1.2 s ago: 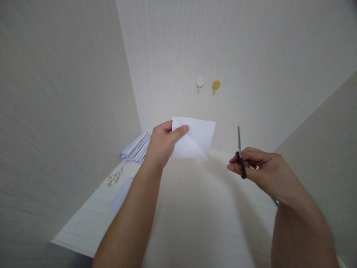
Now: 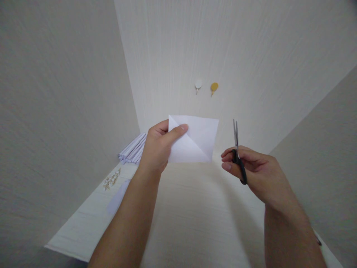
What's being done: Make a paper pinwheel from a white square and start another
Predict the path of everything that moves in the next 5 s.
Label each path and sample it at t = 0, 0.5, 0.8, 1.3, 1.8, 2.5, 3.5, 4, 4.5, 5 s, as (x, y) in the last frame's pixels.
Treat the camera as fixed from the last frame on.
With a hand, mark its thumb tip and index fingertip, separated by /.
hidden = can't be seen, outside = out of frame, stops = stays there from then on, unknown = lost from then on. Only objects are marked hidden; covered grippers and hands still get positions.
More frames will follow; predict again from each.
creased white paper square: (192, 138) (198, 142) (199, 145) (207, 137) (212, 132) (202, 140) (185, 135) (186, 132) stops
black-handled scissors: (237, 152) (231, 150) (232, 152) (235, 146) (237, 144) (231, 147) (231, 165) (229, 168) (223, 172) (232, 171)
left hand: (190, 126)/(187, 128) (195, 129)/(193, 132) (197, 131)/(196, 134) (195, 130)/(197, 133) (201, 129)/(187, 107) (195, 133)/(195, 139) (178, 129)/(177, 134) (179, 126)/(179, 132) stops
right hand: (220, 165)/(223, 164) (212, 161)/(218, 168) (213, 164)/(214, 165) (216, 157)/(221, 165) (218, 154)/(222, 163) (213, 159)/(217, 164) (219, 176)/(222, 180) (214, 182)/(218, 181) (214, 186)/(218, 183) (221, 187)/(219, 180)

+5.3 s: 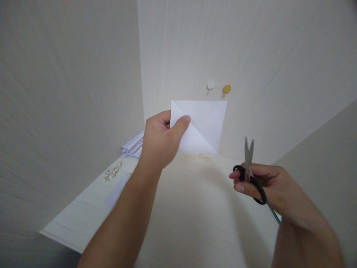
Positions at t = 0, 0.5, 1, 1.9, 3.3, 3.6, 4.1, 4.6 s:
creased white paper square: (197, 127) (197, 126) (199, 127) (201, 128) (200, 128) (203, 131) (207, 133) (207, 133)
black-handled scissors: (249, 171) (234, 178) (232, 179) (230, 178) (228, 176) (227, 175) (223, 172) (225, 173)
left hand: (189, 119)/(188, 126) (191, 118)/(188, 126) (190, 120)/(189, 128) (192, 120)/(190, 130) (192, 121)/(191, 129) (194, 122)/(194, 130) (199, 125)/(197, 134) (199, 125)/(198, 133)
right hand: (230, 186)/(230, 181) (221, 189)/(223, 188) (216, 191)/(221, 192) (215, 191)/(221, 193) (215, 192)/(239, 197) (214, 191)/(233, 196) (210, 189)/(227, 193) (211, 190)/(233, 194)

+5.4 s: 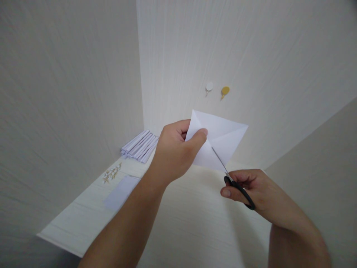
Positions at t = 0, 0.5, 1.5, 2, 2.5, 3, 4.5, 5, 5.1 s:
creased white paper square: (213, 140) (213, 139) (213, 141) (214, 151) (220, 189) (206, 264) hidden hidden hidden
black-handled scissors: (230, 178) (231, 178) (230, 178) (275, 155) (255, 172) outside hidden hidden hidden
left hand: (206, 131)/(204, 141) (206, 131)/(204, 140) (207, 132)/(205, 140) (208, 143)/(207, 151) (219, 180)/(216, 170) (192, 260)/(190, 265) unknown
right hand: (217, 194)/(238, 198) (217, 194)/(239, 199) (215, 195)/(235, 199) (248, 166)/(250, 164) (232, 183)/(236, 184) outside unknown

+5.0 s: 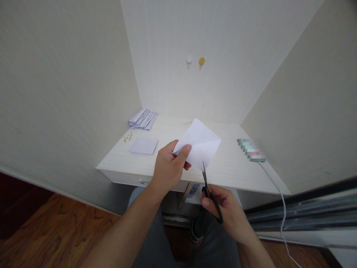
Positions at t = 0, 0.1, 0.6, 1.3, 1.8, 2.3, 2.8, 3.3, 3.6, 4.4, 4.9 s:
creased white paper square: (199, 145) (199, 145) (199, 146) (198, 146) (198, 147) (198, 147) (198, 147) (200, 151) (201, 153) (202, 156) (202, 157)
left hand: (192, 145)/(188, 154) (193, 145)/(189, 156) (193, 146)/(189, 155) (192, 146)/(189, 155) (192, 147)/(189, 157) (192, 147)/(188, 156) (191, 147)/(188, 156) (193, 151)/(190, 160) (194, 154)/(191, 163) (196, 157)/(193, 164) (196, 157)/(194, 164)

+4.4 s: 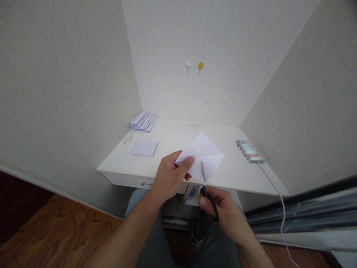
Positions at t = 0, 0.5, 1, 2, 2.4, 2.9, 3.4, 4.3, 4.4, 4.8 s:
creased white paper square: (201, 157) (201, 158) (200, 157) (199, 156) (189, 150) (197, 174) (202, 167) (199, 157) (196, 154) (195, 149)
black-handled scissors: (205, 188) (205, 187) (206, 187) (204, 189) (206, 202) (233, 167) (229, 166) (225, 170) (220, 178) (203, 198)
left hand: (195, 158)/(193, 165) (195, 158)/(193, 164) (193, 158)/(192, 164) (193, 156)/(191, 162) (183, 153)/(182, 157) (190, 168)/(186, 174) (196, 164)/(193, 159) (194, 164)/(193, 173) (193, 162)/(191, 169) (192, 159)/(190, 165)
right hand: (197, 197)/(204, 206) (197, 198)/(205, 207) (196, 197)/(208, 209) (195, 199)/(203, 206) (198, 217)/(208, 219) (217, 173)/(218, 170) (213, 169)/(216, 176) (211, 172)/(210, 177) (209, 180)/(207, 187) (192, 205)/(198, 210)

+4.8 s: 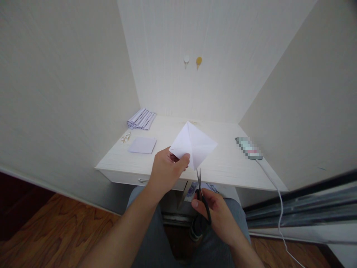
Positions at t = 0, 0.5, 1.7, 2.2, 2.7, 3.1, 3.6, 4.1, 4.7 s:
creased white paper square: (192, 145) (195, 148) (196, 149) (195, 150) (195, 150) (195, 149) (195, 149) (195, 148) (198, 153)
left hand: (190, 155)/(187, 161) (192, 158)/(189, 164) (192, 158)/(190, 164) (192, 159)/(190, 165) (192, 159)/(190, 165) (193, 158)/(190, 166) (191, 156)/(190, 165) (191, 157)/(190, 166) (195, 161)/(192, 171)
right hand: (190, 201)/(195, 206) (189, 197)/(199, 205) (190, 197)/(199, 204) (190, 198)/(199, 204) (190, 197)/(201, 204) stops

